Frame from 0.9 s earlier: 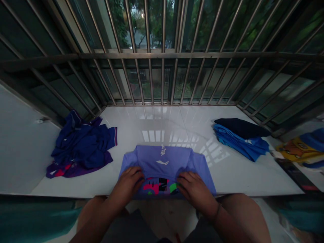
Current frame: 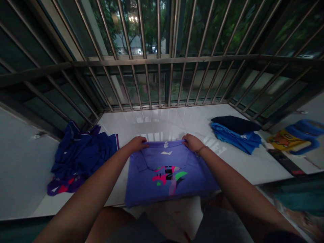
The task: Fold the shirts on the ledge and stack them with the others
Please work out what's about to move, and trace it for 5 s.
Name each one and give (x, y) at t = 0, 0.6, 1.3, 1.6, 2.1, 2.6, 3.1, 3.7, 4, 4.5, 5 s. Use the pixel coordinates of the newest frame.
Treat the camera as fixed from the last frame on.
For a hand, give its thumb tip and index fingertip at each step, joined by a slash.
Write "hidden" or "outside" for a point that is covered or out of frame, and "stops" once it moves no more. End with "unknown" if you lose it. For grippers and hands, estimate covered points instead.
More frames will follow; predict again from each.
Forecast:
left hand: (148, 146)/(145, 146) (137, 180)/(141, 178) (128, 180)/(124, 175) (126, 183)/(123, 177) (156, 191)/(159, 183) (158, 190)/(161, 181) (196, 186)/(195, 182) (193, 170)/(195, 172) (196, 172)/(197, 173) (153, 158)/(155, 155) (139, 155)/(139, 153)
right hand: (183, 142)/(182, 142) (192, 175)/(185, 174) (182, 190)/(178, 182) (183, 186)/(178, 180) (208, 174)/(200, 165) (206, 163)/(197, 155) (209, 178)/(198, 168) (204, 161)/(195, 153) (202, 151)/(195, 146) (202, 147)/(200, 146) (201, 141)/(202, 142)

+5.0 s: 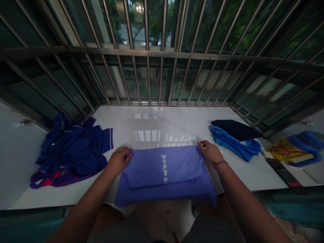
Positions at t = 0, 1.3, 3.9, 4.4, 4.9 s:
lavender printed T-shirt: (165, 174) (162, 170) (165, 182) (163, 161) (162, 160)
left hand: (133, 153)/(133, 151) (138, 142)/(137, 139) unknown
right hand: (198, 143)/(199, 145) (187, 161)/(188, 155) (222, 197)/(218, 204) (201, 160)/(204, 160) (196, 160)/(200, 165)

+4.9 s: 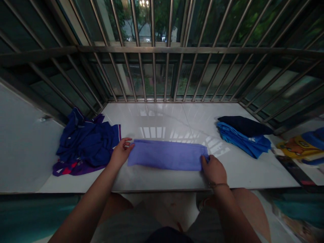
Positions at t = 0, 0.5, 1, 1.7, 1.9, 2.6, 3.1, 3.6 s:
lavender printed T-shirt: (168, 155) (168, 155) (173, 156) (180, 154) (175, 153) (154, 153) (154, 155) (160, 158)
left hand: (135, 145)/(131, 141) (132, 167)/(127, 162) (128, 166)/(130, 162) (144, 161)/(145, 158) (146, 162)/(149, 156) (132, 156)/(138, 150) (141, 156)/(143, 154) (144, 160)/(145, 155)
right hand: (202, 156)/(206, 161) (205, 157)/(209, 160) (209, 155)/(213, 158) (215, 148)/(219, 150) (203, 140)/(207, 140) (136, 168)/(134, 159) (162, 170)/(157, 164) (179, 156)/(179, 150)

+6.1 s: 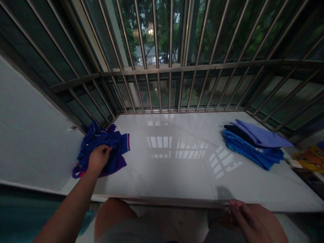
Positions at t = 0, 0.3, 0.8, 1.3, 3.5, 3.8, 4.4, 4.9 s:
navy polo shirt with striped trim: (105, 146) (148, 167) (158, 180) (161, 179) (171, 170) (173, 164) (174, 160) (173, 161)
left hand: (112, 147)/(111, 149) (177, 217)/(176, 218) (146, 174)/(141, 170) (151, 157)/(153, 160) unknown
right hand: (229, 204)/(229, 206) (187, 190)/(186, 178) (167, 238)/(161, 223) (172, 219)/(167, 217) (244, 122)/(240, 115) (204, 95)/(210, 94) (200, 189)/(198, 173) (227, 185)/(227, 185)

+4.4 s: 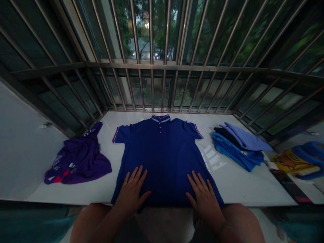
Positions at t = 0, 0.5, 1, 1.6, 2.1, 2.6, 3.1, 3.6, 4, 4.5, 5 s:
navy polo shirt with striped trim: (163, 162) (162, 163) (162, 169) (158, 166) (161, 166) (161, 167) (160, 167) (162, 167) (161, 167) (159, 168) (158, 167)
left hand: (147, 188)/(147, 170) (115, 185)/(111, 183) unknown
right hand: (188, 191)/(187, 175) (214, 187)/(214, 186) (219, 208)/(219, 211) (204, 143)/(207, 146) (208, 139)/(207, 144) (190, 163)/(189, 152) (190, 163)/(189, 153) (190, 163)/(190, 153) (190, 163)/(190, 153) (190, 162)/(190, 153) (167, 154)/(164, 152)

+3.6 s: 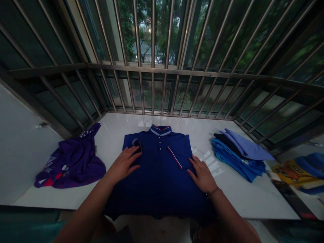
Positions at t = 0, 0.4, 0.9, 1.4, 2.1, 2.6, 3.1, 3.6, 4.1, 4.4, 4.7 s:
navy polo shirt with striped trim: (159, 174) (158, 174) (156, 174) (154, 174) (158, 174) (156, 178) (157, 181) (157, 178) (157, 177) stops
left hand: (135, 161)/(137, 153) (123, 163)/(125, 155) (120, 162)/(122, 158) (124, 145)/(130, 140) (150, 137)/(147, 130) (135, 148)/(142, 148) (137, 145)/(138, 140) (136, 134)/(132, 136) (146, 131)/(145, 134) (151, 140)/(151, 137) (147, 137)/(146, 136)
right hand: (188, 170)/(188, 159) (188, 170)/(188, 159) (188, 170)/(188, 159) (164, 160)/(162, 158) (167, 131)/(171, 128) (179, 155)/(170, 154) (178, 140)/(177, 136) (189, 136)/(188, 136) (178, 133)/(179, 135) (173, 136)/(173, 136) (172, 138)/(172, 139)

